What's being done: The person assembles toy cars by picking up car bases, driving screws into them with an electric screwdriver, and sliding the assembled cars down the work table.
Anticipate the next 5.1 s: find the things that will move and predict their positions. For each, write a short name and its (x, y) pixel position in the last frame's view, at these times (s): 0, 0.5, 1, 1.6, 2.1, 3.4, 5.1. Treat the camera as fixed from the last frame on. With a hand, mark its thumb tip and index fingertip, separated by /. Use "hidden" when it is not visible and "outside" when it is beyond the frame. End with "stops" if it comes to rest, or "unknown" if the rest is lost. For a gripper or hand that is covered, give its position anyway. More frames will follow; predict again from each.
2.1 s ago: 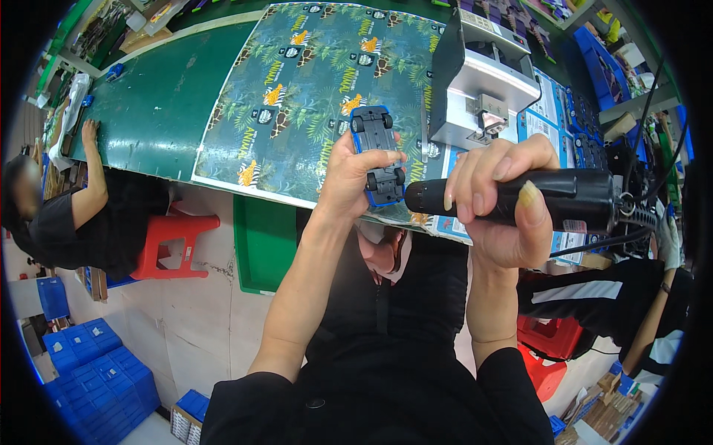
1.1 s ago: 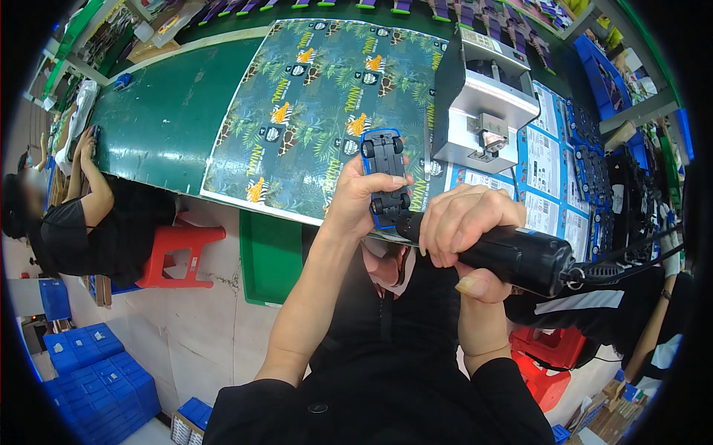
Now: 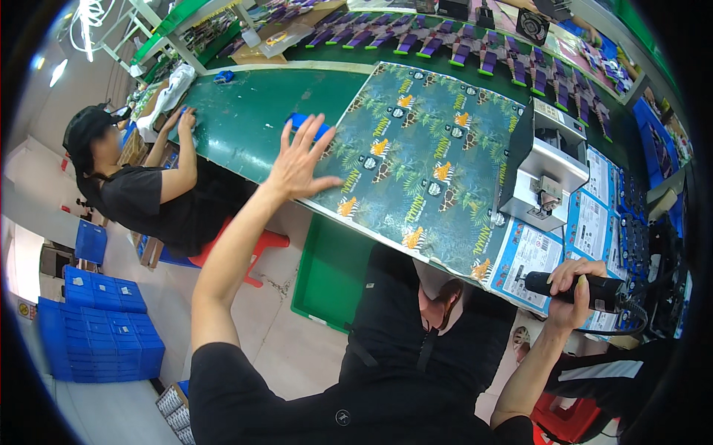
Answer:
black electric screwdriver: (574, 288) (589, 335) (611, 361) (612, 324) (608, 206) (538, 216) hidden
blue toy car: (311, 128) (264, 100) stops
blue toy car: hidden hidden (643, 307) (560, 227) (486, 207) (439, 205) (431, 246)
left hand: (343, 183)/(339, 135) (576, 286)/(585, 268) (631, 296)/(624, 274) (453, 174)/(467, 185) (455, 195)/(456, 196) (469, 207)/(469, 203) (490, 220)/(497, 204)
right hand: (583, 282)/(580, 272) (559, 339)/(567, 325) (589, 373)/(597, 352) (626, 325)/(620, 310) (599, 172)/(604, 180) (534, 201)/(541, 194) unknown

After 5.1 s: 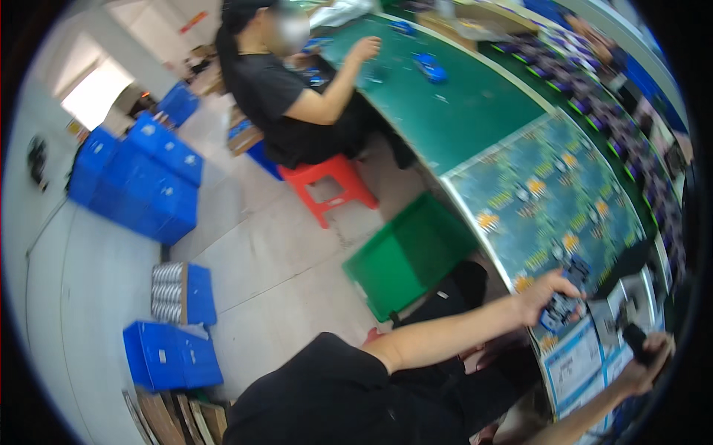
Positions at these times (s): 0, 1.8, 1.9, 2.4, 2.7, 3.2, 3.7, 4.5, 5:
black electric screwdriver: hidden (599, 360) (590, 368) (590, 364) (602, 392) (601, 382) (596, 403) hidden (656, 350)
blue toy car: (564, 296) (594, 289) (592, 288) (594, 288) (618, 274) (488, 131) (464, 70) hidden hidden
blue toy car: hidden hidden hidden hidden hidden hidden hidden (629, 371) (546, 316)
left hand: (572, 290)/(580, 279) (561, 298)/(567, 272) (561, 298)/(567, 274) (566, 292)/(568, 280) (582, 279)/(586, 258) (467, 164)/(475, 111) (572, 304)/(593, 292) (633, 377)/(643, 353) (569, 294)/(564, 300)

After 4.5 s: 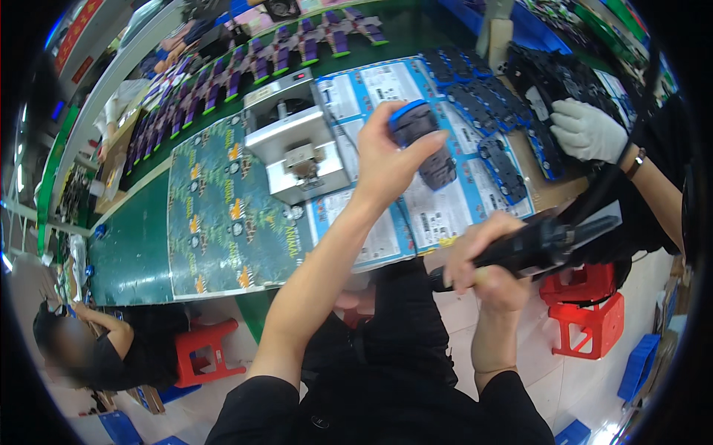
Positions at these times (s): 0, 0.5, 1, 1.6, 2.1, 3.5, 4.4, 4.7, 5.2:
black electric screwdriver: (510, 253) (303, 149) (278, 151) (271, 231) (263, 246) (263, 251) (257, 271) (315, 270) (374, 199)
blue toy car: (423, 144) (191, 291) (195, 286) (207, 283) (206, 283) (187, 277) (191, 273) (187, 264) (96, 276)
left hand: (435, 137)/(413, 114) (278, 230)/(291, 230) (292, 230)/(301, 224) (302, 230)/(306, 224) (303, 232)/(306, 229) (285, 232)/(271, 210) (281, 225)/(279, 214) (287, 234)/(263, 201) (190, 272)/(159, 252)
right hand: (475, 275)/(472, 247) (265, 135)/(284, 124) (245, 135)/(259, 141) (251, 224)/(262, 213) (246, 252)/(260, 229) (249, 248)/(255, 239) (248, 287)/(255, 257) (324, 281)/(322, 241) (369, 167)/(369, 172)

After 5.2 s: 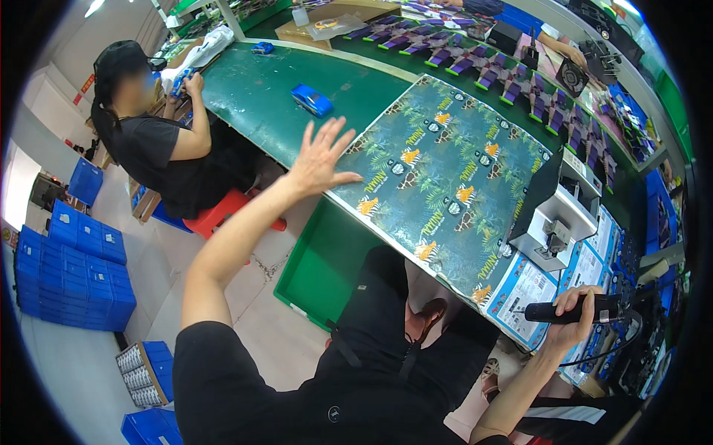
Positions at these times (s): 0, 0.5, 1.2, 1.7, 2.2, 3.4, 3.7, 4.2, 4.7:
black electric screwdriver: (572, 310) (578, 352) (586, 403) (615, 276) (605, 260) (560, 290) (548, 284) (556, 291) (608, 252)
blue toy car: hidden hidden (578, 326) (474, 274) (482, 274) (484, 287) (477, 279) (496, 270) (471, 251)
left hand: (359, 178)/(351, 132) (546, 345)/(558, 326) (589, 328)/(588, 312) (489, 243)/(491, 250) (502, 256)/(500, 256) (506, 271)/(503, 266) (490, 265)/(490, 262) (510, 263)/(503, 261) (481, 243)/(484, 225)
right hand: (590, 295)/(583, 294) (551, 352)/(561, 344) (573, 412)/(578, 395) (624, 251)/(625, 251) (620, 236)/(615, 238) (566, 300)/(569, 283) (562, 308)/(562, 282) (600, 304)/(587, 284) (619, 234)/(620, 219)

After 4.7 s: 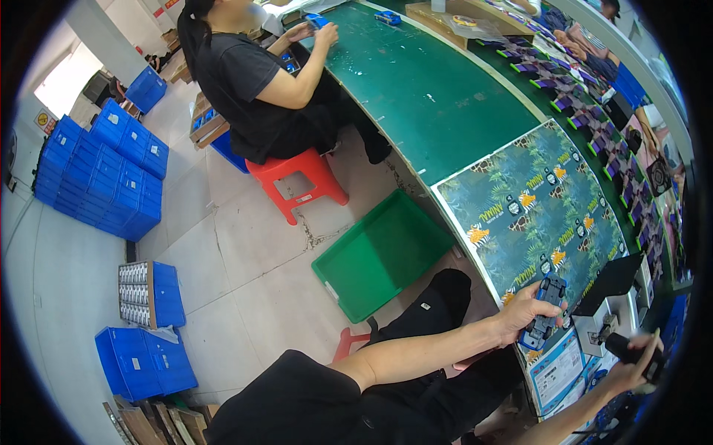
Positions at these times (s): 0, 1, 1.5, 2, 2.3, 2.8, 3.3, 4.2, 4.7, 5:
black electric screwdriver: (635, 356) (598, 375) (599, 365) (597, 362) (583, 363) (581, 358) (583, 399) (581, 399) outside outside
blue toy car: (543, 313) (555, 296) (551, 291) (558, 289) (563, 291) (549, 287) (600, 287) (354, 10) stops
left hand: (556, 310)/(561, 293) (553, 307)/(561, 273) (548, 298)/(552, 271) (547, 300)/(552, 273) (553, 311)/(559, 280) (549, 299)/(557, 274) (588, 292)/(585, 260) (490, 171)/(486, 138) (579, 407)/(593, 392) (588, 397)/(602, 359)
right hand: (649, 345)/(655, 333) (626, 390)/(623, 373) (609, 374)/(613, 354) (602, 369)/(607, 351) (587, 367)/(591, 354) (586, 365)/(587, 346) (587, 403)/(591, 387) (588, 392)/(590, 387) outside/(566, 441) outside

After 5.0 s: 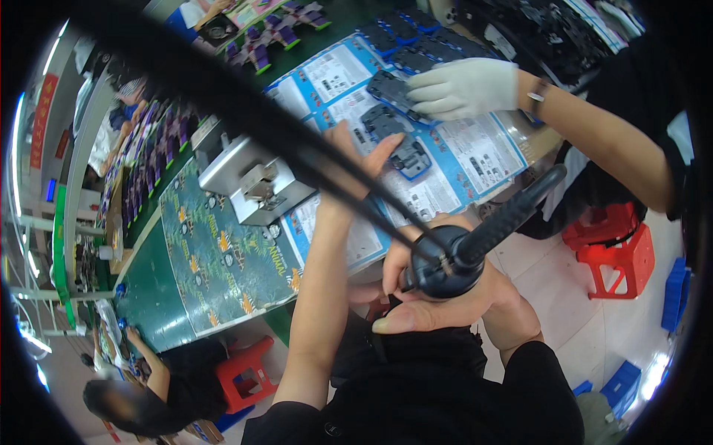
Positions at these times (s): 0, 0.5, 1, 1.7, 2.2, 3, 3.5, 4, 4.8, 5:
black electric screwdriver: (440, 265) (452, 253) (277, 143) (264, 192) (184, 282) (188, 289) (209, 196) (201, 283) (221, 288) (225, 286)
blue toy car: (396, 141) (359, 196) (248, 261) (263, 252) (256, 270) (259, 270) (244, 267) (246, 262) (257, 248) (256, 246)
left hand: (396, 142)/(346, 129) (362, 208)/(339, 183) (236, 254)/(238, 239) (251, 241)/(255, 232) (245, 254)/(249, 244) (249, 252)/(248, 242) (244, 262)/(232, 244) (247, 258)/(231, 240) (256, 246)/(239, 223) (256, 245)/(248, 226)
right hand: (389, 337)/(388, 288) (462, 227)/(449, 215) (252, 120)/(262, 118) (234, 142)/(241, 152) (168, 272)/(163, 259) (184, 296)/(184, 269) (182, 183)/(193, 174) (187, 267)/(190, 266) (213, 299)/(219, 269) (218, 298)/(223, 268)

